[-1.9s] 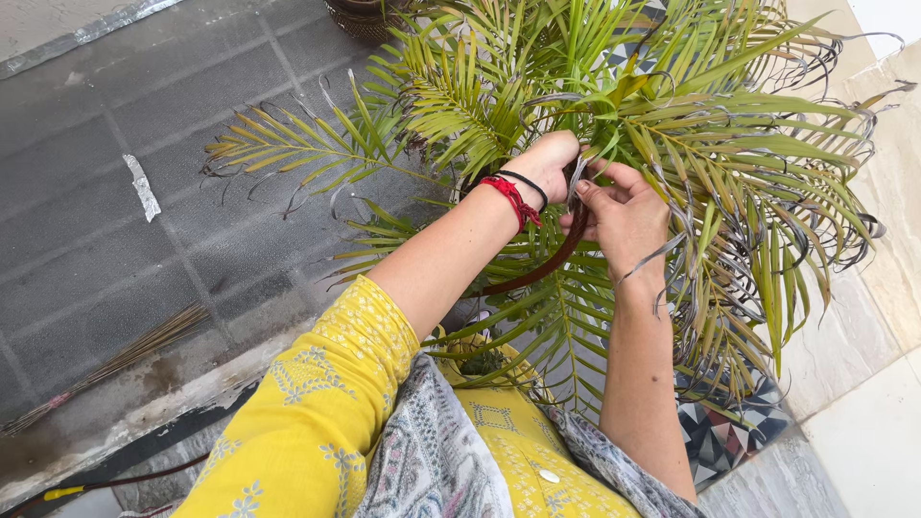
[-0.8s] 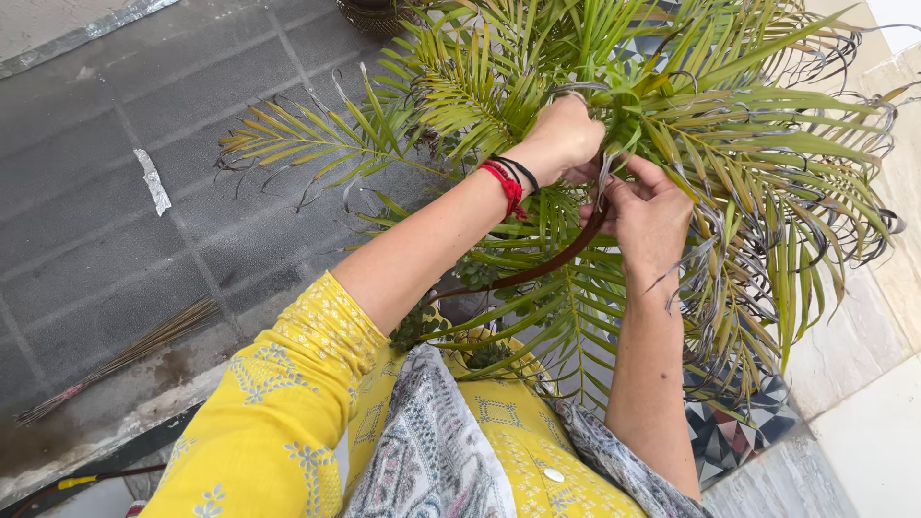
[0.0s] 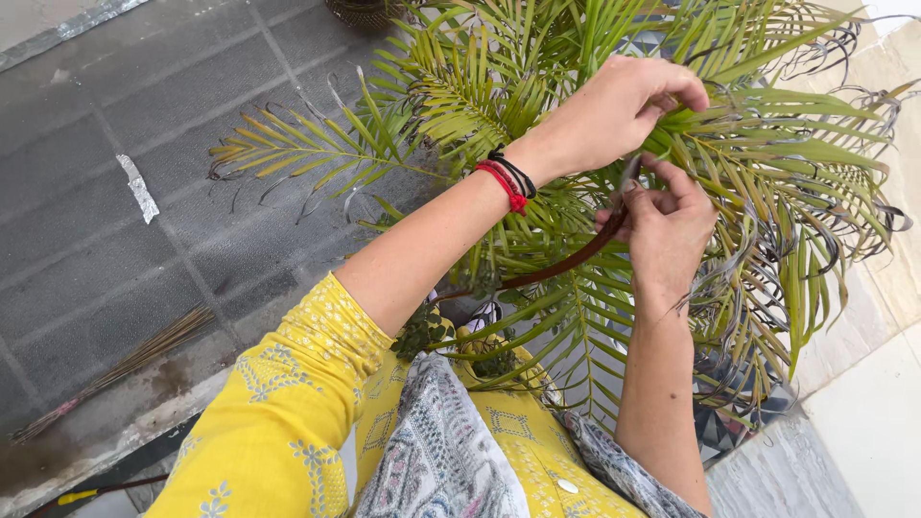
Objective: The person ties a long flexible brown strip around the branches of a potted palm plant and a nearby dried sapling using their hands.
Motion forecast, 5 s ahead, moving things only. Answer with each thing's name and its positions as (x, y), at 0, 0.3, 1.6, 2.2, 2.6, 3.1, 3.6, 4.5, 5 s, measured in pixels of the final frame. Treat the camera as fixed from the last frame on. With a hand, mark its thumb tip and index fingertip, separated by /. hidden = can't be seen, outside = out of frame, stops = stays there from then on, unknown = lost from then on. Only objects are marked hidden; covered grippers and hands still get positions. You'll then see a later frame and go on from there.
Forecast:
long flexible brown hose: (573, 262) (582, 257) (579, 246) (571, 280) (565, 355) (531, 469) (506, 490) (501, 251) (493, 190)
left hand: (656, 108)/(695, 97) (641, 155)/(733, 131) (589, 69)/(613, 18) (579, 177)/(685, 110) (555, 203)/(624, 136) (500, 370)/(508, 340) (493, 381)/(509, 368) (504, 153)/(530, 125) (500, 82)/(515, 73)
right hand: (635, 189)/(641, 159) (649, 183)/(666, 157) (650, 170)/(668, 134) (640, 221)/(690, 191) (634, 297)/(651, 257) (600, 398)/(603, 371) (570, 416)/(573, 389) (576, 157)/(580, 123) (563, 83)/(556, 64)

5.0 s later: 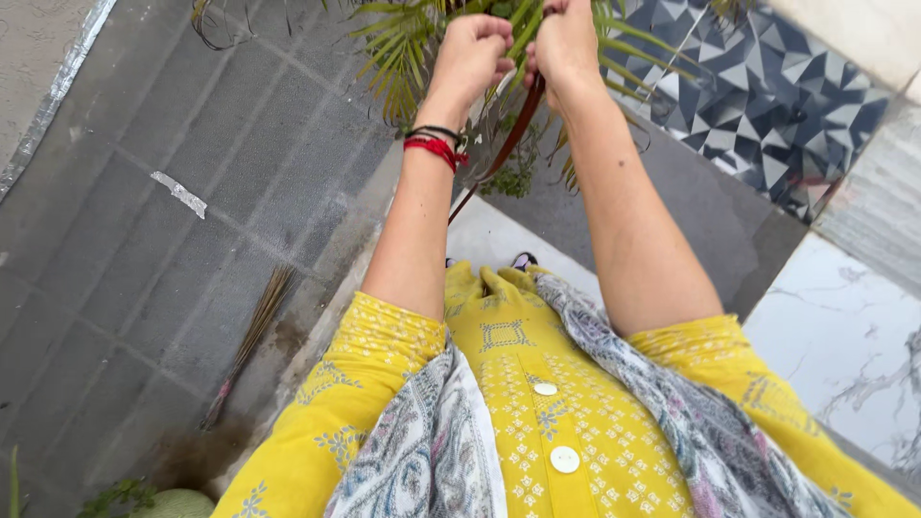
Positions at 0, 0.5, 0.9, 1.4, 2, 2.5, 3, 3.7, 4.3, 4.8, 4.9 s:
long flexible brown hose: (509, 144) (532, 317) (564, 339) (590, 330) (587, 291) (577, 252) (577, 241) (578, 221) (573, 232) (547, 222) (534, 206)
left hand: (499, 40)/(510, 30) (514, 206)/(528, 189) (519, 223)/(534, 206) (532, 207)/(546, 192) (518, 143)/(532, 130) (494, 114)/(513, 100) (487, 93)/(503, 83) (485, 93)/(502, 84) (468, 103)/(485, 94) (503, 120)/(514, 107) (526, 127)/(532, 107)
right hand: (554, 30)/(545, 14) (581, 246)/(579, 228) (609, 251)/(600, 234) (626, 239)/(613, 221) (613, 155)/(611, 162) (620, 124)/(612, 133) (628, 110)/(622, 119) (636, 79)/(630, 89) (627, 93)/(625, 100) (627, 78)/(621, 80) (614, 69)/(606, 68)

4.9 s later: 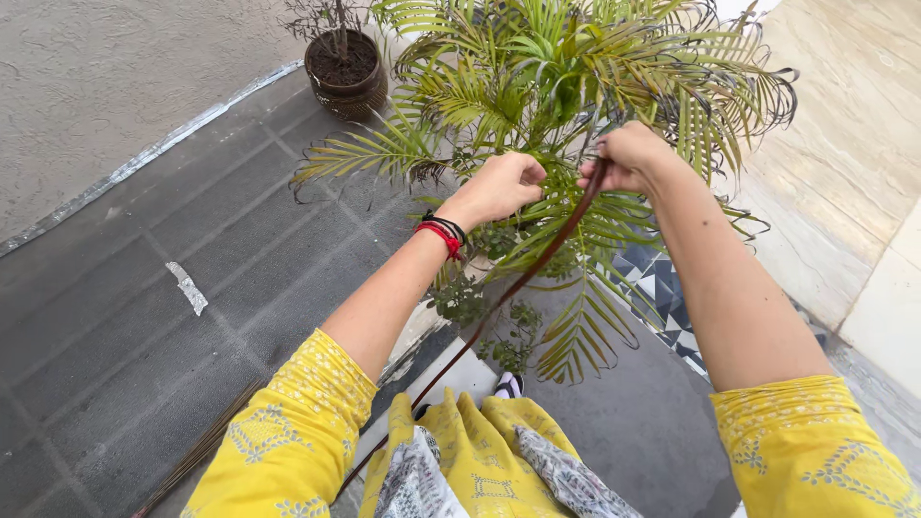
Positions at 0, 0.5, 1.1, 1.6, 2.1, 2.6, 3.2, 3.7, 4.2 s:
long flexible brown hose: (541, 260) (476, 227) (448, 206) (435, 183) (427, 180) (430, 197) (436, 204) (546, 140) (541, 150)
left hand: (534, 189)/(537, 174) (543, 133)/(535, 134) (527, 73)/(524, 84) (517, 44)/(514, 58) (505, 45)/(504, 56) (532, 78)/(529, 93) (530, 92)/(525, 101) (528, 123)/(524, 133) (526, 131)/(523, 135)
right hand: (602, 144)/(595, 144) (572, 104)/(561, 110) (557, 94)/(560, 89) (592, 87)/(594, 75) (565, 51)/(565, 58) (567, 119)/(573, 123) (555, 160)/(553, 151) (560, 174)/(545, 156) (554, 169)/(546, 168)

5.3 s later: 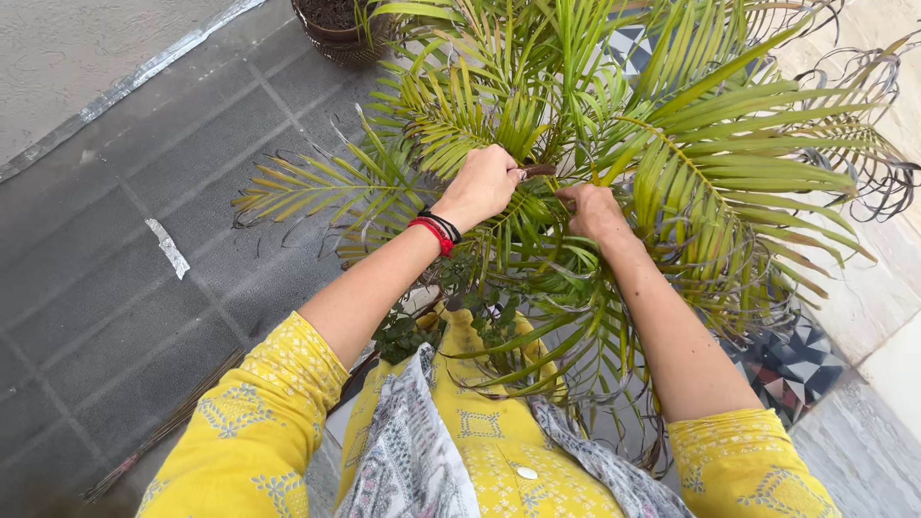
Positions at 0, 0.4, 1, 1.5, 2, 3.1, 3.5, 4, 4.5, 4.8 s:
long flexible brown hose: (538, 170) (534, 172) (532, 169) (529, 166) (524, 162) (522, 165) (527, 160) (509, 160) (483, 142) (509, 149)
left hand: (519, 172)/(514, 177) (516, 177)/(512, 179) (513, 174)/(510, 177) (509, 171)/(507, 174) (504, 170)/(503, 175) (506, 171)/(504, 175) (509, 168)/(507, 170) (508, 171)/(502, 166) (489, 146)/(486, 145) (501, 152)/(505, 148)
right hand: (578, 221)/(558, 191) (568, 211)/(544, 174) (569, 217)/(547, 183) (550, 194)/(533, 179) (546, 177)/(540, 165) (540, 165)/(547, 179) (546, 127)/(548, 128) (488, 83)/(478, 78) (507, 88)/(505, 90) (537, 87)/(537, 82)

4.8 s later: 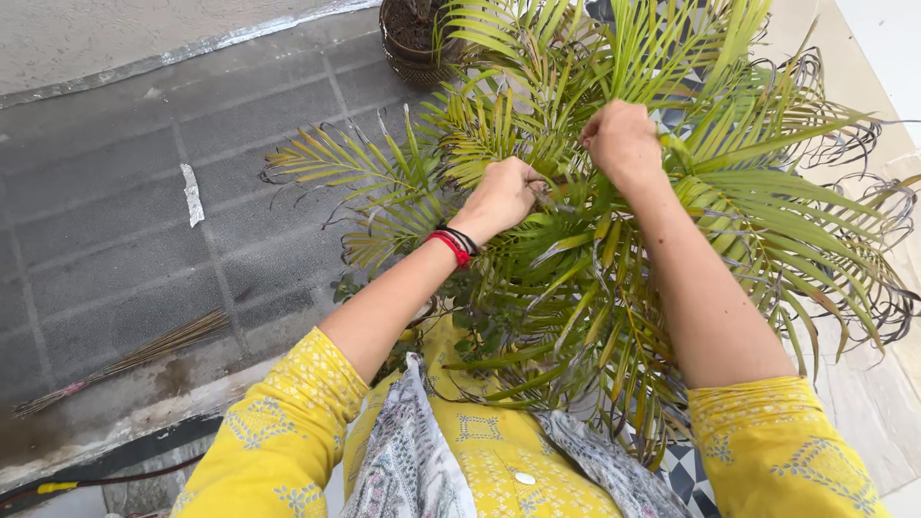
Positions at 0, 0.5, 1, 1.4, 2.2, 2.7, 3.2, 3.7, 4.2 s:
long flexible brown hose: (544, 187) (551, 185) (554, 189) (549, 179) (561, 202) (559, 208) (552, 211) stops
left hand: (536, 188)/(540, 185) (539, 185)/(547, 183) (540, 190)/(535, 189) (532, 182)/(529, 193) (545, 205)/(542, 210) (542, 211)/(540, 216) (535, 213)/(533, 220) stops
right hand: (584, 142)/(585, 138) (483, 63)/(475, 44) (579, 143)/(569, 145) (600, 202)/(605, 213) (569, 230)/(568, 225) (563, 236)/(567, 238) (551, 247)/(556, 230) (550, 246)/(556, 237) (561, 229)/(556, 231)

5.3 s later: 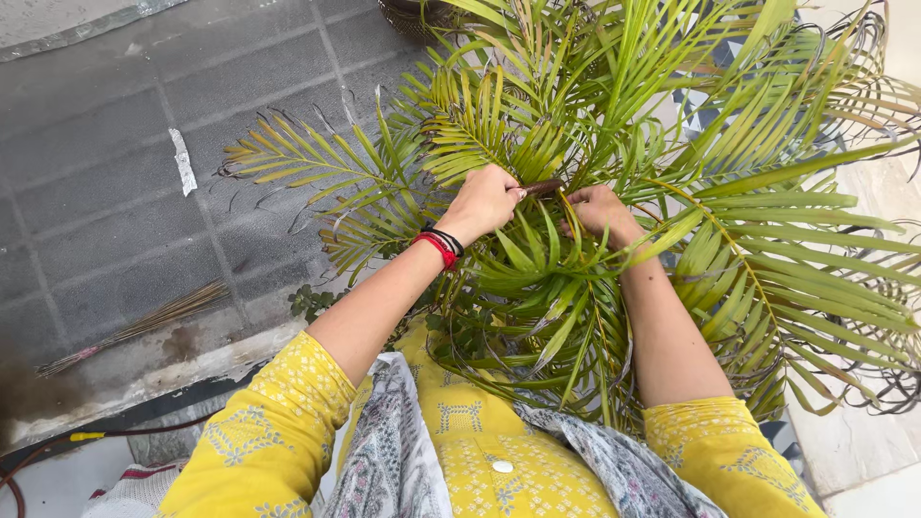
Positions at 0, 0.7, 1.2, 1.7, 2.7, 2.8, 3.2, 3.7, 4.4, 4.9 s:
long flexible brown hose: (540, 187) (538, 193) (551, 190) (562, 188) (501, 151) (492, 155) (436, 87) outside outside (430, 48)
left hand: (520, 191)/(518, 199) (520, 195)/(519, 202) (529, 195)/(529, 195) (535, 195)/(536, 193) (510, 166)/(502, 188) (498, 181)/(491, 198) (399, 205)/(397, 207) outside (301, 52)/(291, 14) (371, 146)/(360, 111)
right hand: (565, 210)/(562, 210) (572, 202)/(572, 198) (571, 199)/(562, 185) (571, 196)/(574, 183) (544, 136)/(559, 120) (542, 121)/(562, 107) outside outside outside outside

